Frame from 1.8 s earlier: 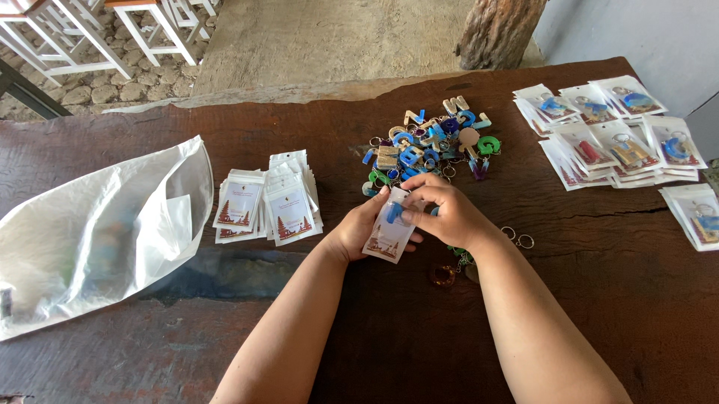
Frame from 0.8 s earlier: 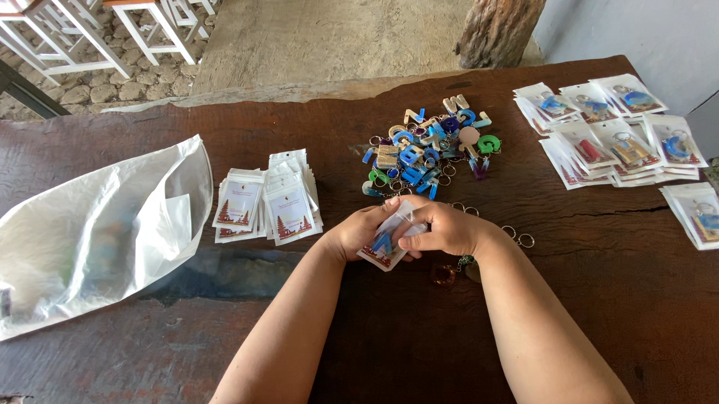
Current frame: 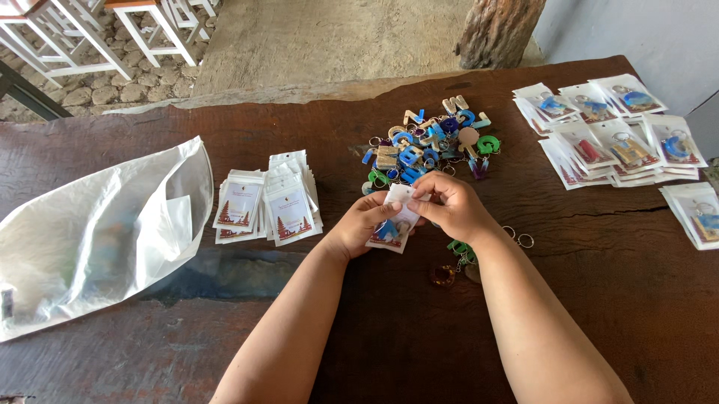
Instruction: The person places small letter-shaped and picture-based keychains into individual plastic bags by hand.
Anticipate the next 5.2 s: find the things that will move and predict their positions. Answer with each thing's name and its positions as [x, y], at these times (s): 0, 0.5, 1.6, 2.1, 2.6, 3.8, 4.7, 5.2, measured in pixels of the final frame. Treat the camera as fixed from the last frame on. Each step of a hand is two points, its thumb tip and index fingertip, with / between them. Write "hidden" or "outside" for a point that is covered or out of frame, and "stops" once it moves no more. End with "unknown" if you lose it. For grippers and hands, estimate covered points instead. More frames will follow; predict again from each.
small printed plastic bag (with blue keychain): [394, 219] [398, 208] [392, 212] [393, 218] [396, 212] [406, 215] [399, 204] [396, 199]
bright blue letter keychain: [388, 230] [392, 218] [387, 223] [389, 230] [393, 223] [401, 226] [396, 217] [392, 210]
left hand: [402, 206]/[405, 205] [397, 193]/[393, 196] [395, 192]/[390, 199] [401, 197]/[392, 204] [397, 194]/[391, 200] [396, 193]/[392, 198] [395, 188]/[391, 197] [377, 182]/[384, 197]
right hand: [407, 204]/[413, 198] [406, 192]/[411, 194] [404, 196]/[408, 206] [404, 199]/[409, 208] [408, 195]/[412, 202] [402, 199]/[406, 205] [413, 186]/[420, 197] [408, 185]/[410, 200]

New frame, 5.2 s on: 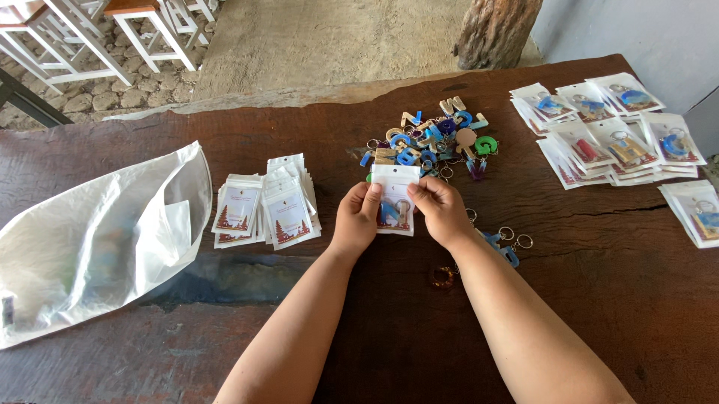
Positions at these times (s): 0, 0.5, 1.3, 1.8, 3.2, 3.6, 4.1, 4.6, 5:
small printed plastic bag (with blue keychain): [394, 201] [396, 206] [398, 215] [394, 217] [403, 210] [390, 188] [397, 179] [543, 160] outside
bright blue letter keychain: [390, 212] [392, 217] [392, 226] [390, 228] [403, 223] [395, 204] [409, 196] [560, 180] outside
left hand: [375, 184]/[382, 199] [375, 186]/[379, 208] [385, 194]/[382, 211] [393, 195]/[386, 204] [391, 192]/[386, 214] [371, 180]/[374, 203] [372, 184]/[386, 181] [402, 200]/[410, 191] [425, 224]/[430, 218]
right hand: [406, 186]/[408, 202] [402, 186]/[412, 205] [404, 196]/[414, 209] [401, 196]/[407, 208] [407, 193]/[409, 200] [378, 215]/[405, 193] [397, 202]/[420, 186] [520, 185]/[549, 172] [699, 215]/outside

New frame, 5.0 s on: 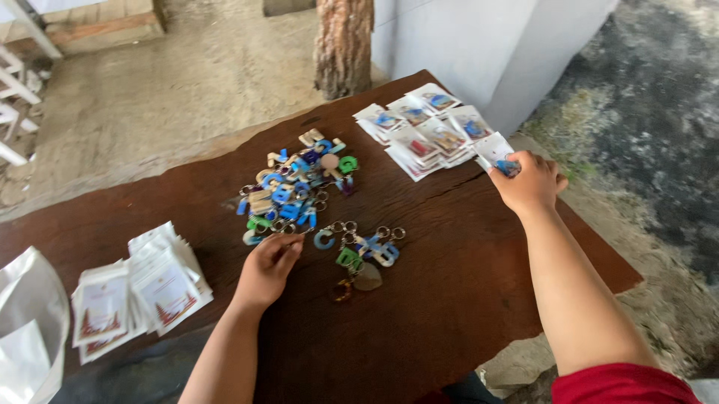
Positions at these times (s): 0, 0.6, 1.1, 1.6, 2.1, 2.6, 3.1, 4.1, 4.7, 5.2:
bright blue letter keychain: [507, 167] [506, 166] [494, 169] [475, 175] stops
small printed plastic bag: [166, 293] [166, 293] [166, 293] [166, 293] [166, 293] [169, 277] [268, 212] [239, 223] [242, 231] [244, 230]
left hand: [300, 246]/[304, 239] [298, 248]/[300, 242] [299, 249]/[302, 241] [259, 244]/[263, 231] [161, 279]/[151, 259] [170, 258]/[154, 257] [255, 226]/[248, 217] [269, 231]/[254, 232] [259, 238]/[253, 240] [263, 237]/[256, 236]
right hand: [490, 167]/[509, 163] [494, 171]/[510, 163] [450, 167]/[458, 162] [268, 247]/[271, 241] [272, 255]/[272, 248] [272, 255]/[272, 248] [281, 219]/[292, 197] [268, 235]/[267, 232] [271, 234]/[270, 235] [274, 229]/[270, 228]

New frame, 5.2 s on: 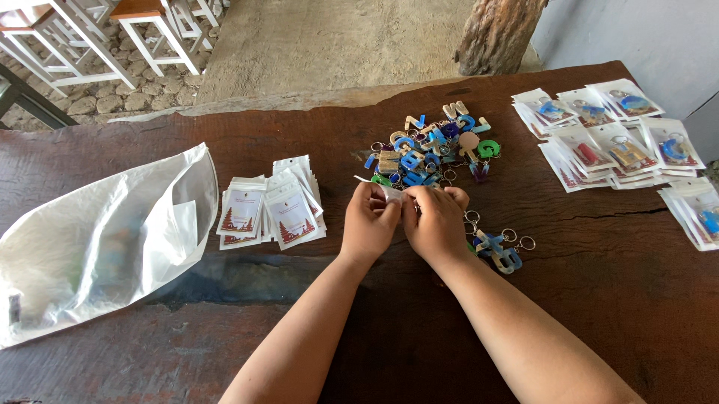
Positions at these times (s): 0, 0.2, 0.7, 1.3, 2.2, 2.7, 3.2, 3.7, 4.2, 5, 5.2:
small printed plastic bag: [383, 190] [384, 185] [381, 186] [371, 191] [356, 197] [367, 198] [361, 197] [366, 195] [365, 203] stops
left hand: [394, 202]/[388, 199] [395, 188]/[390, 188] [386, 184]/[383, 176] [376, 183]/[391, 181] [356, 174]/[368, 181] [356, 174]/[372, 176] [346, 174]/[358, 172] [365, 178]/[370, 172] [347, 175]/[368, 176] [339, 176]/[375, 179] [338, 175]/[373, 178]
right hand: [407, 198]/[404, 196] [410, 193]/[411, 191] [403, 197]/[402, 192] [396, 208]/[390, 204] [385, 210]/[387, 213] [382, 208]/[378, 202] [380, 215]/[379, 209] [384, 222]/[378, 206] [369, 236]/[368, 208] [361, 258]/[370, 206] [359, 256]/[363, 205]

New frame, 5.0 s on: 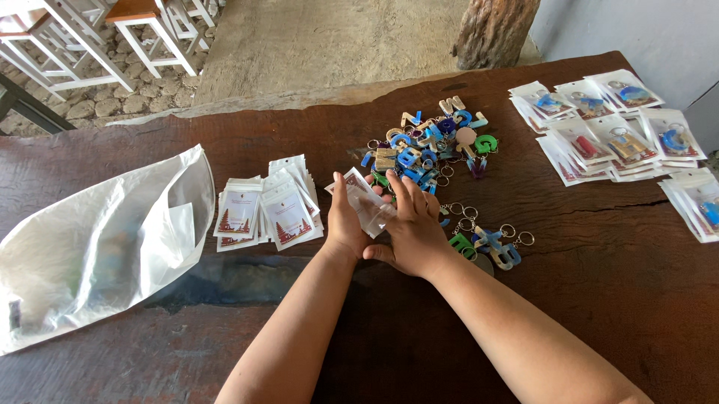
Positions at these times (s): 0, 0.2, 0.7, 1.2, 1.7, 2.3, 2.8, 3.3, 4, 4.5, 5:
pale blue letter C keychain: hidden hidden [433, 220] [429, 219] [423, 221] [408, 200] [382, 220] [364, 211] [360, 200] [356, 195] [355, 191]
left hand: [335, 174]/[371, 176] [334, 173]/[370, 176] [323, 175]/[354, 175] [325, 174]/[358, 175] [326, 174]/[359, 175] [324, 176]/[358, 174] [332, 178]/[368, 176] [312, 181]/[354, 171] [347, 177]/[371, 177] [347, 178]/[371, 171] [354, 182]/[371, 168]
right hand: [358, 257]/[366, 204] [357, 255]/[359, 203] [416, 195]/[432, 206] [431, 226]/[438, 219] [417, 235]/[430, 218] [410, 217]/[415, 198] [372, 236]/[397, 214] [369, 242]/[376, 212] [361, 267]/[374, 216] [361, 256]/[372, 207] [365, 253]/[368, 202]

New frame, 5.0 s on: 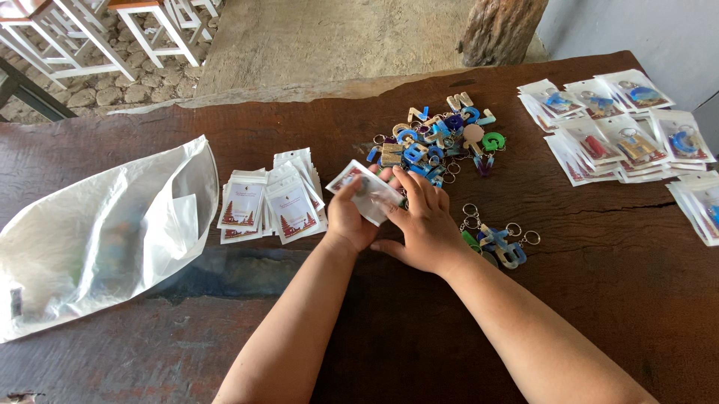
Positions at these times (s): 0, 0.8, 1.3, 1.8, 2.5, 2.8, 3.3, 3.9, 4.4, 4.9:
left hand: [360, 178]/[377, 164] [349, 176]/[370, 164] [356, 175]/[378, 168] [360, 176]/[382, 176] [349, 172]/[375, 176] [354, 172]/[379, 175] [352, 172]/[380, 176] [364, 175]/[386, 180] [379, 183]/[393, 168] [381, 178]/[408, 167]
right hand: [370, 249]/[374, 198] [385, 220]/[383, 204] [391, 210]/[393, 208] [401, 201]/[400, 205] [375, 230]/[383, 201] [377, 229]/[386, 208] [394, 212]/[393, 209] [395, 207]/[394, 209] [376, 232]/[384, 190] [376, 235]/[382, 189]

